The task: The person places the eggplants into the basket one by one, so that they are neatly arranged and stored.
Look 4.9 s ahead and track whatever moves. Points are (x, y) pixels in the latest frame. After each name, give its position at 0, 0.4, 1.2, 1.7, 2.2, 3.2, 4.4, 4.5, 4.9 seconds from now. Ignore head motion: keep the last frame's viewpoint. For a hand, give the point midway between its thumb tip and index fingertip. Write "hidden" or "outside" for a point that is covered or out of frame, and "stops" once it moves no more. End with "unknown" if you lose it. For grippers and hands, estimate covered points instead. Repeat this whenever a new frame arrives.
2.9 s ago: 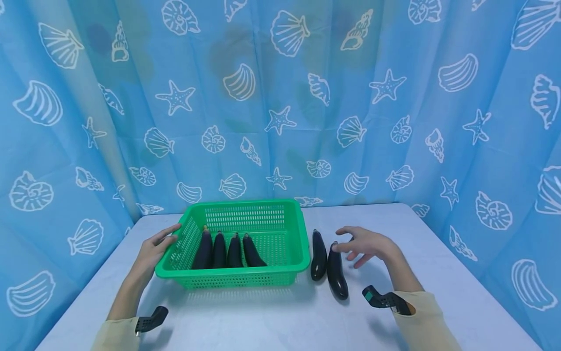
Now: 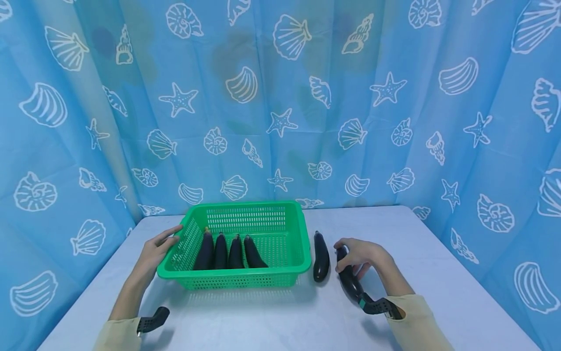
large dark purple eggplant: (348, 276) (348, 276) (349, 274) (348, 270) (346, 265) (343, 260) (334, 253) (332, 252) (327, 249)
right hand: (337, 255) (338, 255) (339, 252) (338, 249) (337, 244) (334, 237) (327, 227) (326, 226) (323, 223)

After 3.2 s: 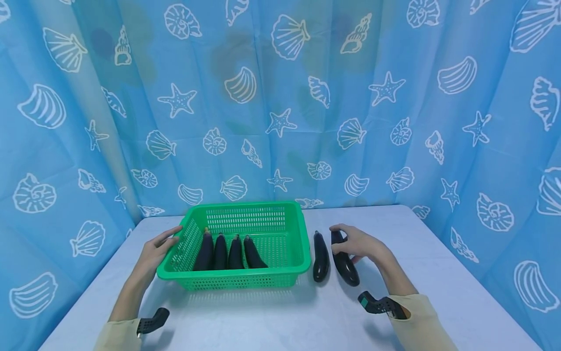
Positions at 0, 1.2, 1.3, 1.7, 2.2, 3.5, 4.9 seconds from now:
large dark purple eggplant: (343, 259) (334, 253) (332, 252) (327, 248) (319, 244) (289, 237) (270, 245)
right hand: (333, 237) (327, 227) (326, 226) (322, 223) (315, 218) (286, 213) (267, 226)

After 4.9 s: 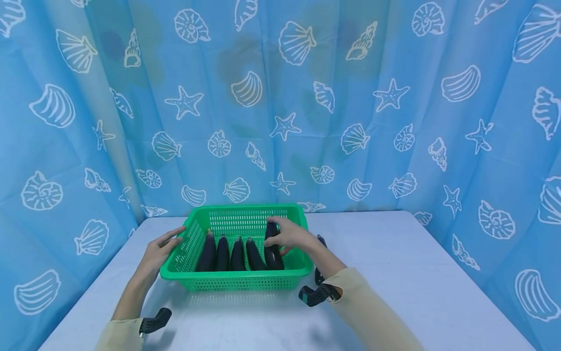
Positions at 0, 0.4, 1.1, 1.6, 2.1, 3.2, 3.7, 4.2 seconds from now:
large dark purple eggplant: (273, 248) (271, 250) (265, 256) (261, 255) (267, 258) (268, 260) (273, 259) (273, 258)
right hand: (270, 228) (267, 231) (264, 245) (263, 244) (265, 251) (265, 248) (266, 248) (270, 244)

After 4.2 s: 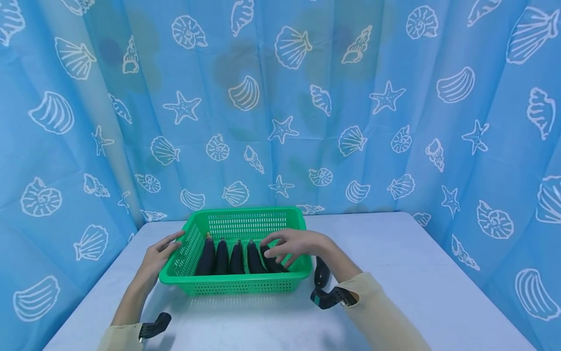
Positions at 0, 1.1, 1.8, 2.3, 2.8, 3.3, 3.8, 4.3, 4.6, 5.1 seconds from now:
right hand: (268, 247) (291, 235) (305, 234) (312, 231) (316, 233) (321, 232) (322, 233) (323, 236) (323, 239) (322, 243)

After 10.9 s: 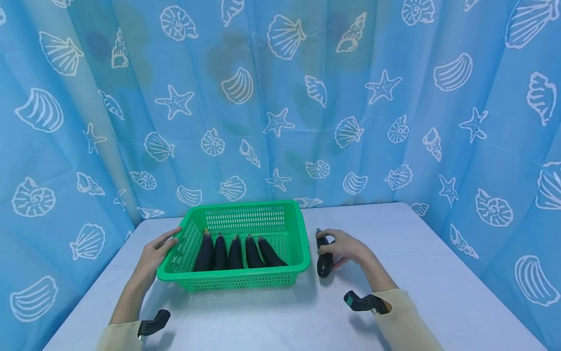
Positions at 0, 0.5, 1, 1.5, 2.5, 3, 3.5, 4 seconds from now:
dark purple eggplant: (325, 253) (325, 251) (325, 247) (325, 243) (321, 238) (315, 233) (310, 231) (303, 229)
right hand: (321, 241) (321, 238) (321, 234) (321, 229) (318, 222) (314, 219) (308, 216) (300, 216)

